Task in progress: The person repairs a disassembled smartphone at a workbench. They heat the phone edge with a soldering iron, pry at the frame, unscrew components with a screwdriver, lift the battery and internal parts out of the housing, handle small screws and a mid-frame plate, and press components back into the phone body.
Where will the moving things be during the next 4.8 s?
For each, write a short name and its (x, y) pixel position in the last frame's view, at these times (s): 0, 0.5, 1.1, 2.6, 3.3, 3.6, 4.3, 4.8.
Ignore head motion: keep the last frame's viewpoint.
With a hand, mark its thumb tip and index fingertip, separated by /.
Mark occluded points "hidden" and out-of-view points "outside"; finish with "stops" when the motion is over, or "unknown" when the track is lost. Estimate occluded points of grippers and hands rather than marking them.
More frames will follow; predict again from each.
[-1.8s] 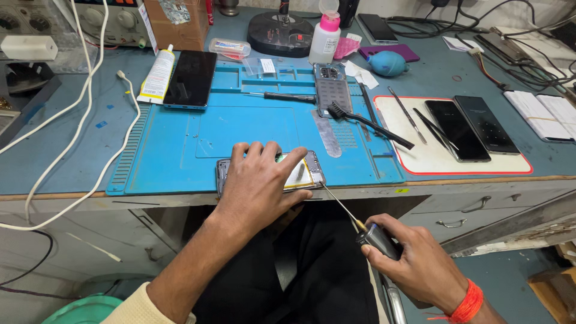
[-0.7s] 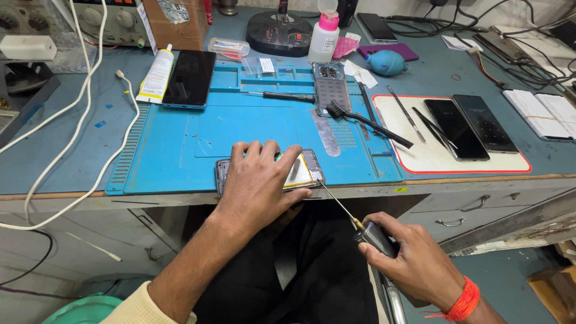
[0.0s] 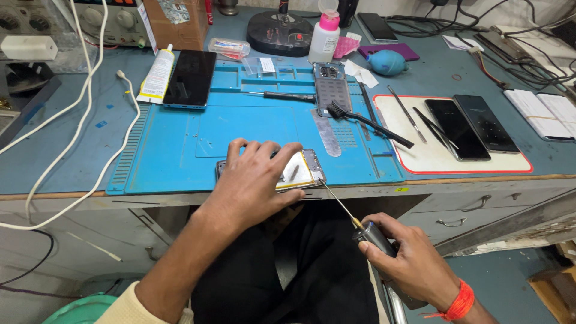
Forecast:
dark handheld electric tool with long metal tip: (383, 248) (377, 252) (368, 251) (338, 260) (361, 245) (407, 219) (417, 201) (408, 198)
left hand: (303, 196)/(299, 145) (302, 193)/(296, 144) (263, 210)/(262, 140) (267, 207)/(258, 141) (266, 210)/(259, 145) (263, 208)/(259, 151) (260, 202)/(255, 153) (261, 201)/(255, 153)
right hand: (358, 243)/(364, 228) (354, 247)/(358, 234) (348, 247)/(353, 229) (319, 260)/(322, 237) (337, 250)/(342, 220) (382, 234)/(377, 195) (394, 219)/(389, 180) (384, 217)/(377, 180)

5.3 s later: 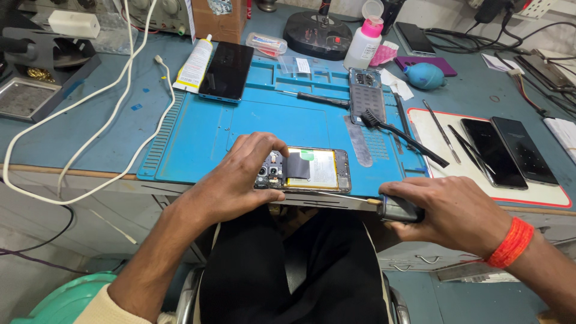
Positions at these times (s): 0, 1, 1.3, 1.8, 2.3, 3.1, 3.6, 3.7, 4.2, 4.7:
dark handheld electric tool with long metal tip: (412, 212) (445, 212) (423, 211) (424, 210) (437, 212) (407, 212) (407, 241) (407, 245) (410, 262) (406, 271)
left hand: (283, 203)/(284, 153) (284, 203)/(284, 150) (284, 203)/(283, 151) (285, 202)/(283, 151) (286, 202)/(285, 150) (293, 203)/(300, 147) (288, 229)/(282, 229) (285, 234)/(279, 234) (279, 252)/(274, 253) (283, 271)/(284, 269)
right hand: (390, 230)/(381, 190) (422, 230)/(414, 189) (398, 228)/(390, 188) (398, 228)/(390, 187) (415, 229)/(408, 189) (382, 232)/(374, 191) (381, 265)/(367, 213) (379, 270)/(365, 216) (387, 284)/(367, 226) (379, 310)/(355, 236)

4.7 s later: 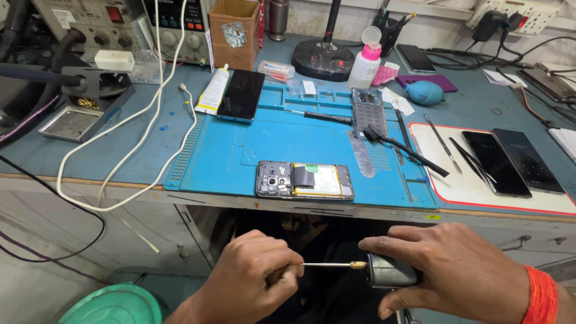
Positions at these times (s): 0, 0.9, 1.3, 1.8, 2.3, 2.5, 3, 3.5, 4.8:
opened smartphone with exposed battery: (304, 181) (304, 181) (304, 181) (304, 181) (304, 181) (305, 181) (307, 176) (307, 164) (254, 126)
dark handheld electric tool with long metal tip: (408, 273) (397, 284) (432, 234) (393, 172) (371, 156) (375, 158) (386, 163) stops
left hand: (293, 276)/(294, 274) (272, 272)/(273, 273) (227, 244)/(230, 230) (123, 277)/(126, 274) (276, 222)/(273, 157) (286, 213)/(292, 154) (284, 212)/(285, 147) (284, 202)/(275, 131) (191, 80)/(223, 66)
right hand: (386, 315)/(362, 245) (376, 321)/(357, 253) (406, 260)/(404, 208) (376, 178)/(387, 151) (352, 166)/(356, 132) (327, 194)/(324, 163) (325, 185)/(318, 157) (325, 166)/(313, 160) (273, 135)/(260, 125)

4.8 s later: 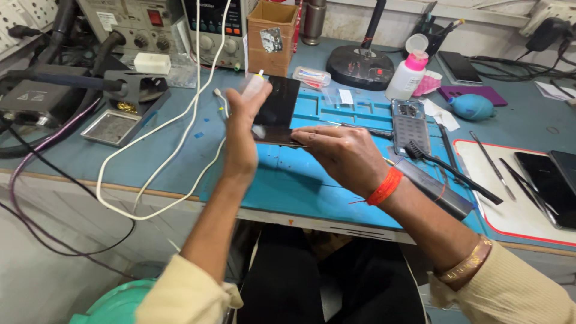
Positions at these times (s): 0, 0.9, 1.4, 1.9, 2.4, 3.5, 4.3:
opened smartphone with exposed battery: (292, 140) (345, 128) (343, 129) (370, 130) (391, 151) (355, 160) (324, 192)
left hand: (231, 89)/(259, 72) (325, 210)/(300, 166) (286, 159)/(276, 136) (274, 155)/(271, 148) (266, 162)/(274, 151) (268, 151)/(271, 136) (300, 213)/(312, 145)
right hand: (308, 147)/(296, 136) (349, 145)/(353, 124) (348, 148)/(350, 128) (378, 152)/(387, 133) (400, 176)/(416, 156) (373, 170)/(372, 146) (342, 189)/(338, 167)

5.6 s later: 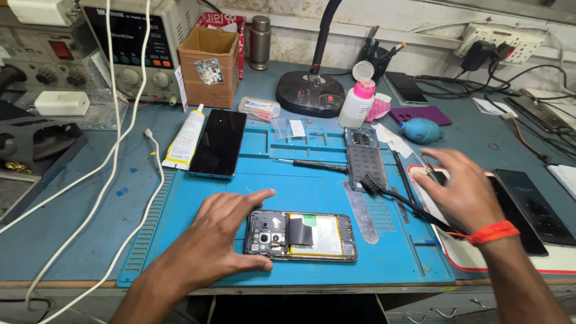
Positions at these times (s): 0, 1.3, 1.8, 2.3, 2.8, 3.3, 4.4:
dark handheld electric tool with long metal tip: (450, 193) (438, 203) stops
black precision screwdriver: (316, 165) (307, 175) (303, 175) (290, 175) (291, 176) (289, 175) (283, 179)
right hand: (415, 175)/(426, 151) (318, 180)/(321, 144) (312, 182)/(312, 145) (301, 185)/(289, 146) (295, 183)/(291, 149) (295, 186)/(287, 147) (295, 189)/(287, 153)

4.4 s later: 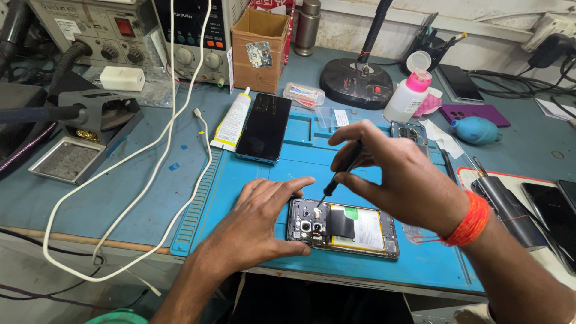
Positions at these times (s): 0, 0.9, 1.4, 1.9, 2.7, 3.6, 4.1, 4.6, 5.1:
black precision screwdriver: (343, 169) (335, 181) (333, 181) (334, 184) (335, 184) (312, 180) (313, 177) (319, 178) (318, 181)
left hand: (305, 258)/(311, 180) (306, 257)/(311, 180) (305, 258)/(311, 179) (308, 257)/(311, 178) (307, 258)/(311, 179) (301, 236)/(299, 171) (285, 206)/(294, 176) (290, 213)/(298, 205) (290, 213)/(300, 199)
right hand: (338, 180)/(334, 143) (330, 194)/(326, 157) (329, 196)/(319, 157) (328, 198)/(322, 170) (329, 191)/(333, 167) (307, 185)/(297, 165) (301, 185)/(302, 159) (311, 187)/(307, 163) (313, 180)/(319, 182)

